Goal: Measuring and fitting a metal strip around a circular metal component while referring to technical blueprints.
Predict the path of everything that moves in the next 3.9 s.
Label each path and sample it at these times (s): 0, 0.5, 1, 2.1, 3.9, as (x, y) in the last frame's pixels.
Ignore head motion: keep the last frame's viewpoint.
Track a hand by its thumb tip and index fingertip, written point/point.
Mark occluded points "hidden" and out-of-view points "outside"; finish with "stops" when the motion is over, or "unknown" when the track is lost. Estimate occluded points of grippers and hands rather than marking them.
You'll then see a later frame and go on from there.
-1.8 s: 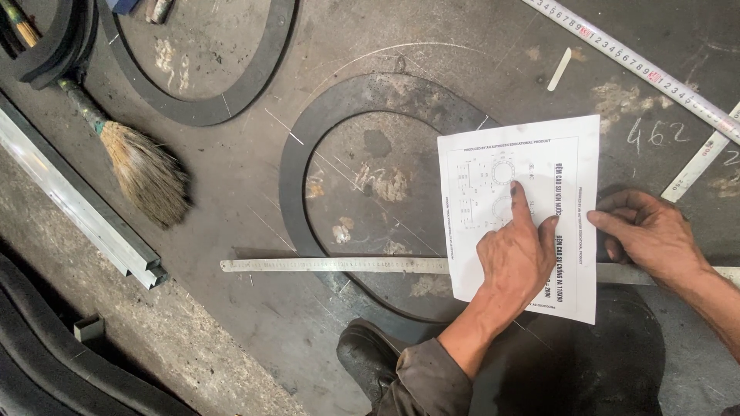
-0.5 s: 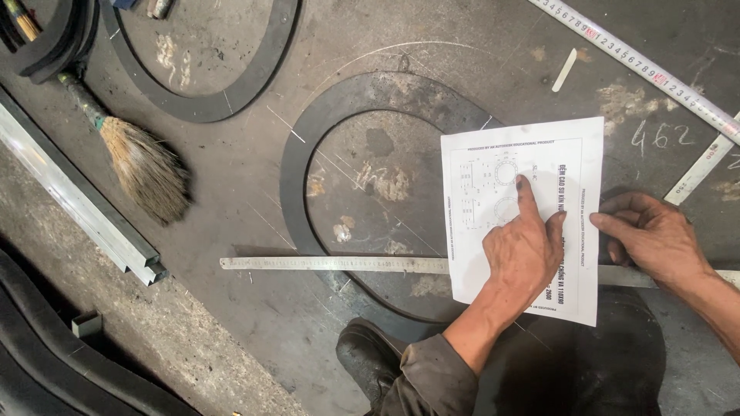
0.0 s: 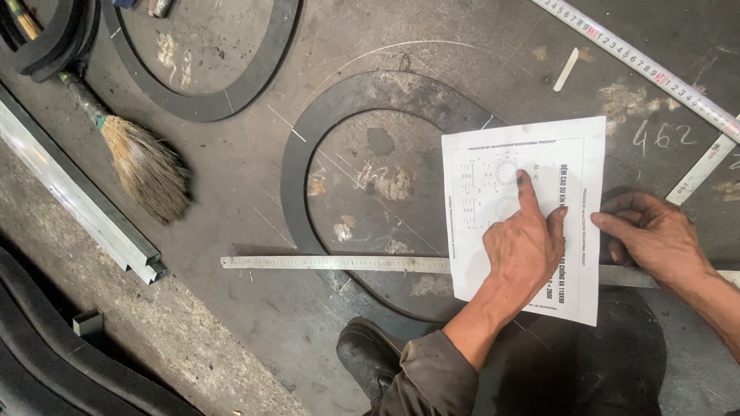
white printed blueprint sheet: (526, 217) (527, 218) (528, 220) (529, 244) (658, 128)
long flexible steel ruler: (445, 266) (445, 266) (445, 266) (445, 266) (476, 266)
left hand: (563, 217)/(512, 177) (561, 212)/(510, 173) (561, 211)/(509, 172) (703, 385)/(679, 331) (581, 324)/(565, 281)
right hand: (600, 223)/(612, 218) (598, 223)/(610, 217) (599, 225)/(612, 221) (598, 230)/(608, 224) (672, 256)/(691, 245)

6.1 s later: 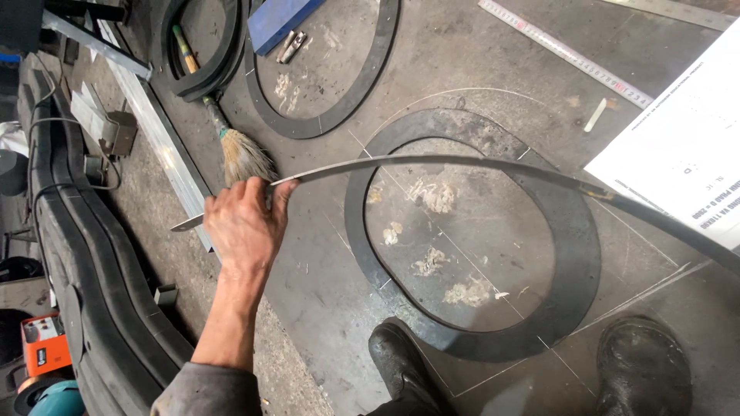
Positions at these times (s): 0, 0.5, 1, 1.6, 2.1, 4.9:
long flexible steel ruler: (491, 164) (476, 204) (467, 173) (469, 123) (475, 125) (488, 125)
left hand: (296, 183)/(262, 202) (329, 197)/(303, 196) (325, 191)/(301, 197) (350, 160)/(336, 175) (353, 166)/(341, 181) (361, 170)/(349, 185)

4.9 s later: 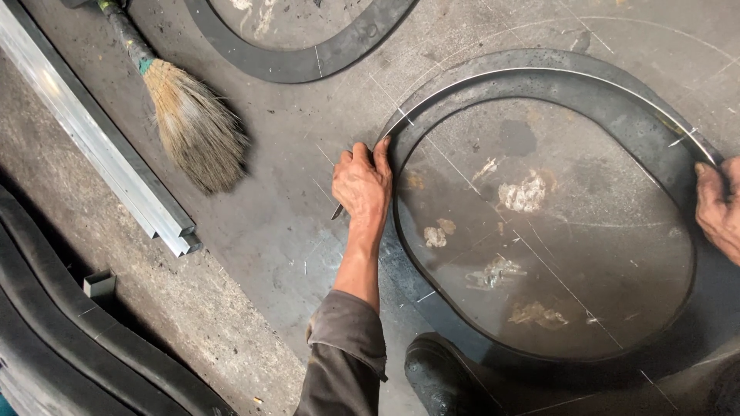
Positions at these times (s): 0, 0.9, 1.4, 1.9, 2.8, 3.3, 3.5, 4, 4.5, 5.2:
long flexible steel ruler: (538, 69) (538, 67) (534, 64) (543, 72) (534, 77) (521, 73) (520, 72) (520, 66) (526, 67) (509, 62)
left hand: (386, 141)/(368, 161) (388, 140)/(370, 158) (385, 139)/(370, 155) (384, 145)/(370, 160) (375, 147)/(360, 168) (368, 145)/(352, 166) (367, 145)/(352, 165) (371, 145)/(357, 166) (367, 144)/(354, 166) (363, 142)/(351, 161)

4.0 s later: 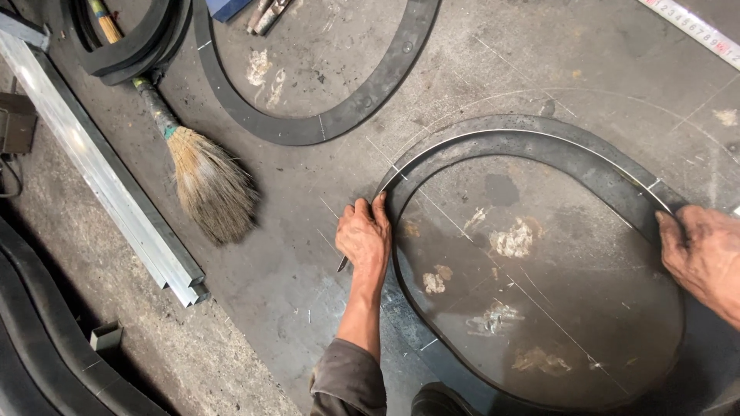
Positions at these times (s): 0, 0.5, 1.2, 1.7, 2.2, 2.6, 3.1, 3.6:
long flexible steel ruler: (515, 131) (520, 133) (505, 126) (516, 139) (522, 136) (518, 135) (519, 134) (494, 128)
right hand: (662, 228)/(685, 246) (657, 220)/(685, 239) (649, 218)/(664, 228) (650, 224)/(683, 251) (648, 219)/(669, 235) (650, 217)/(674, 234) (661, 229)/(687, 243) (715, 244)/outside

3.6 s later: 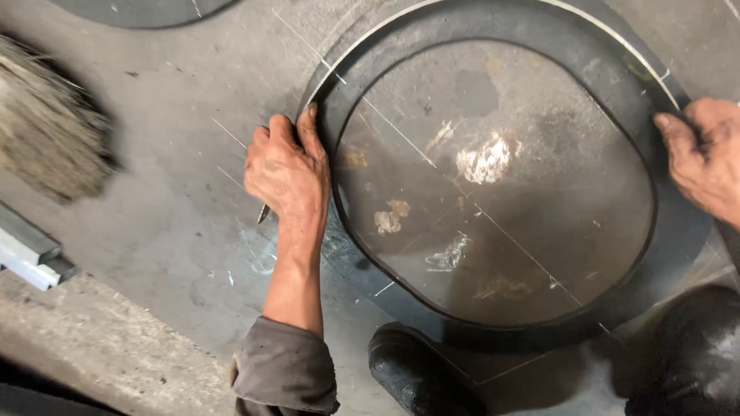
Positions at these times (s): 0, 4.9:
long flexible steel ruler: (445, 2) (465, 111)
left hand: (312, 108)/(292, 139) (329, 117)/(254, 94)

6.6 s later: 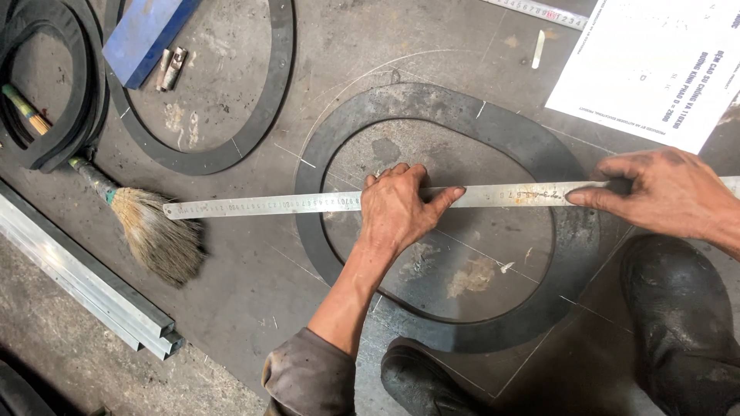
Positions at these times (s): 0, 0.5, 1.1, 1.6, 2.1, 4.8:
left hand: (462, 198)/(426, 198) (466, 197)/(428, 199) (463, 200)/(426, 202) (460, 201)/(425, 202) (462, 200)/(427, 200) (390, 300)/(374, 290)
right hand: (582, 209)/(606, 199) (583, 207)/(602, 193) (578, 208)/(597, 189) stops

